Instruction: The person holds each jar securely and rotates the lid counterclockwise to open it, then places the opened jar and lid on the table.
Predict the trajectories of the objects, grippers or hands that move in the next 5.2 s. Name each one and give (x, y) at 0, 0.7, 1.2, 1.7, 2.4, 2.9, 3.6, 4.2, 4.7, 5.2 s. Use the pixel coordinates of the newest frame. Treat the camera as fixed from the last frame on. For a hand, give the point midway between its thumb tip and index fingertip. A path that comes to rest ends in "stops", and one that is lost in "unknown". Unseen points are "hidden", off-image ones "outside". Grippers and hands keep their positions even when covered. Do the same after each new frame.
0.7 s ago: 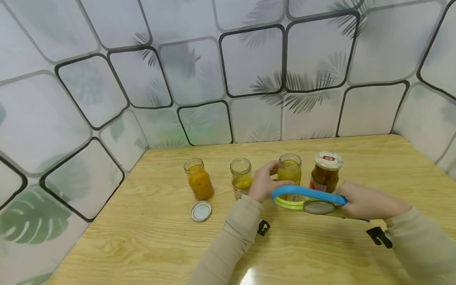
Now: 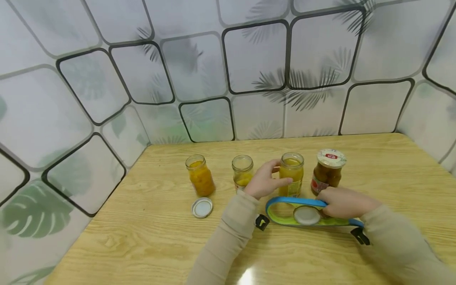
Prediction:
blue and green jar opener: (310, 212) (301, 214) (300, 216) (303, 219) (311, 217) (315, 181) (375, 123) (370, 131) (373, 132) (377, 130)
small silver metal lid: (307, 215) (299, 216) stops
left hand: (290, 170) (291, 169) (291, 168) (292, 169) (291, 168) (289, 169) (289, 168) (288, 167) (288, 167) (291, 159)
right hand: (320, 212) (307, 206) (305, 204) (307, 207) (327, 210) (329, 187) (354, 142) (361, 131) (364, 128) (368, 128)

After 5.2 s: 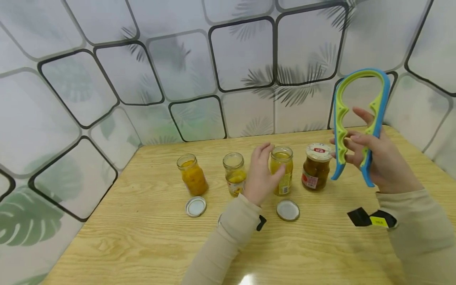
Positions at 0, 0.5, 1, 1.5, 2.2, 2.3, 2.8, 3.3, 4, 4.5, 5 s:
blue and green jar opener: (360, 123) (382, 119) (386, 118) (386, 118) (382, 119) (382, 119) (354, 125) (328, 135) (301, 155) (280, 170) (278, 173)
glass jar of dark brown fruit: (316, 169) (318, 168) (319, 169) (321, 172) (321, 214) (316, 219) (293, 221) (292, 221) (268, 188) (263, 186) (263, 190)
white patterned lid with red logo: (319, 152) (320, 152) (319, 153) (322, 155) (324, 196) (318, 200) (293, 203) (292, 203) (263, 167) stops
left hand: (280, 155) (316, 165) (318, 155) (325, 162) (326, 204) (320, 209) (296, 213) (299, 220) (276, 179) (272, 170) (274, 171)
right hand: (351, 122) (372, 115) (375, 115) (375, 115) (369, 118) (366, 118) (346, 127) (328, 142) (311, 162) (296, 174) (295, 177)

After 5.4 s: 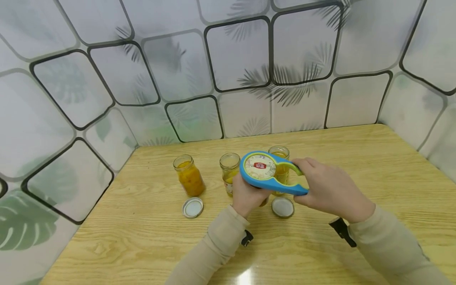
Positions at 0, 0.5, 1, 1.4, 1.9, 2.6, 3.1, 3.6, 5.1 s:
blue and green jar opener: (274, 173) (275, 174) (281, 178) (286, 183) (290, 187) (294, 194) (296, 196) (297, 199) (299, 205)
glass jar of dark brown fruit: (259, 191) (261, 193) (267, 199) (270, 205) (272, 211) (274, 219) (274, 223) (276, 228) (278, 237)
white patterned lid with red logo: (259, 167) (261, 169) (265, 174) (269, 180) (271, 184) (275, 192) (277, 196) (279, 200) (281, 209)
left hand: (270, 172) (273, 173) (277, 180) (279, 186) (280, 195) (281, 203) (282, 206) (283, 209) (285, 218)
right hand: (292, 179) (295, 181) (302, 183) (306, 186) (309, 188) (313, 189) (314, 191) (314, 191) (311, 195)

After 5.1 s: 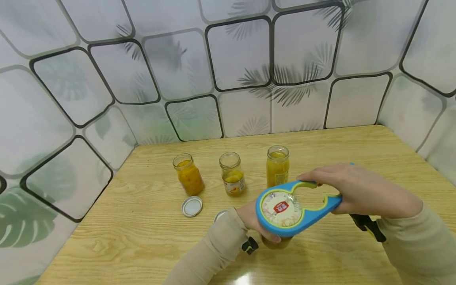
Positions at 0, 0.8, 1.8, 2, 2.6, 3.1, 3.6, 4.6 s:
blue and green jar opener: (299, 205) (299, 205) (301, 204) (302, 202) (308, 180) (313, 169) (316, 164) (320, 160)
glass jar of dark brown fruit: (277, 237) hidden (278, 235) (279, 233) (282, 214) (286, 215) (289, 216) (292, 219)
white patterned lid with red logo: (281, 208) (280, 208) (282, 206) (283, 203) (287, 174) hidden hidden hidden
right hand: (310, 195) (311, 195) (313, 194) (315, 192) (322, 182) (327, 179) (335, 180) (342, 178)

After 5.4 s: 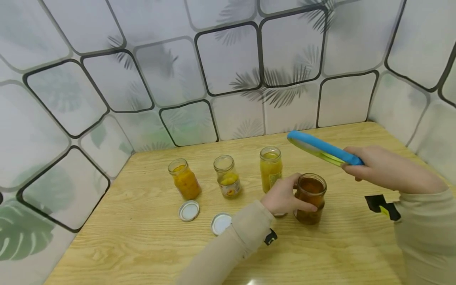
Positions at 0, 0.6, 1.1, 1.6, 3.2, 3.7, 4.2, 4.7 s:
blue and green jar opener: (326, 150) (338, 146) (346, 148) (361, 160) (346, 199) (348, 203) (339, 186) hidden
glass jar of dark brown fruit: (310, 199) (317, 176) (319, 169) (319, 170) (316, 167) stops
white patterned lid with red logo: (306, 145) (317, 140) (321, 138) (334, 148) (318, 195) (314, 202) stops
left hand: (313, 194) (321, 173) (323, 165) (316, 161) (276, 197) stops
right hand: (345, 168) (358, 165) (359, 165) (365, 167) (354, 204) (358, 207) (351, 192) unknown

